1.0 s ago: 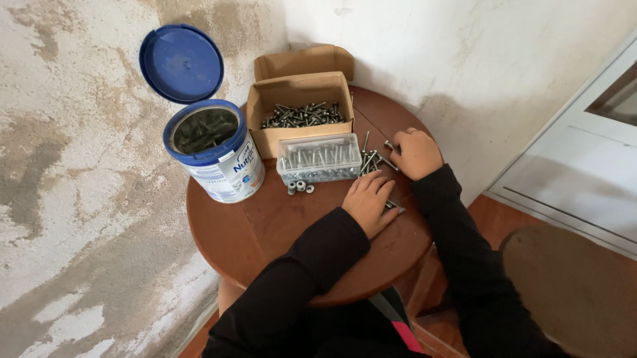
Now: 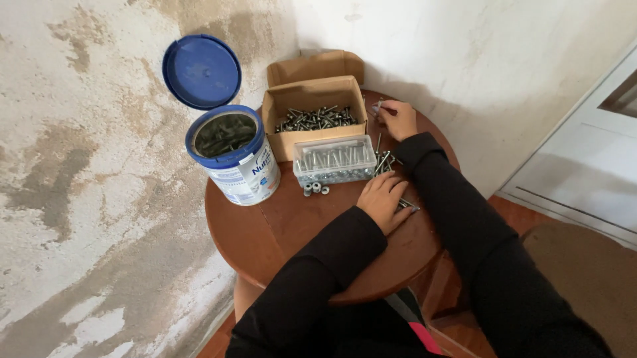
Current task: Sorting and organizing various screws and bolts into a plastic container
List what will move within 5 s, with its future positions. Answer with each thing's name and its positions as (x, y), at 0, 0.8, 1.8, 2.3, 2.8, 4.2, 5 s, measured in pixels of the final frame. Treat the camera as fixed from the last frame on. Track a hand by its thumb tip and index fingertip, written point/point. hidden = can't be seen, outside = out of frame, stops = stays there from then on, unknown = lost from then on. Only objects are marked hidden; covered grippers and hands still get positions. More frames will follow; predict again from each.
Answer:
long silver screw: (378, 141) (378, 141) (378, 141) (371, 138) (375, 115) (368, 116) (367, 109)
right hand: (374, 108)/(375, 102) (370, 112)/(367, 104) (372, 119)/(387, 118) (368, 146)/(382, 142) (366, 123)/(375, 117) (370, 118)/(372, 112) (371, 154)/(368, 144)

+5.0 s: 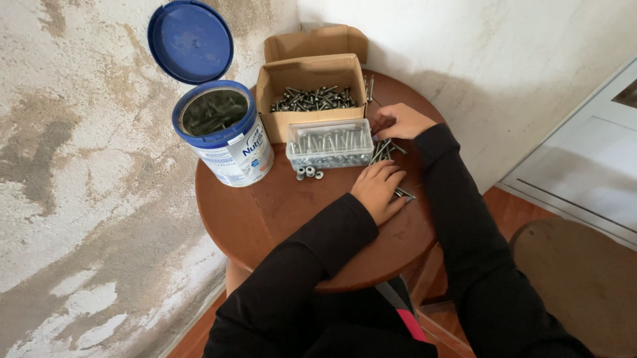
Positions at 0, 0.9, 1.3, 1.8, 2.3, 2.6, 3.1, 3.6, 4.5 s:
long silver screw: (376, 133) (409, 71) (397, 86) (376, 94) (377, 93) (376, 93) (376, 93) (376, 93) hidden
right hand: (370, 141)/(368, 130) (416, 84)/(413, 80) (391, 95)/(396, 87) (375, 103)/(377, 98) (375, 100)/(378, 93) (378, 124)/(391, 120) (382, 127)/(394, 125) (383, 130)/(396, 129) (391, 103)/(390, 95)

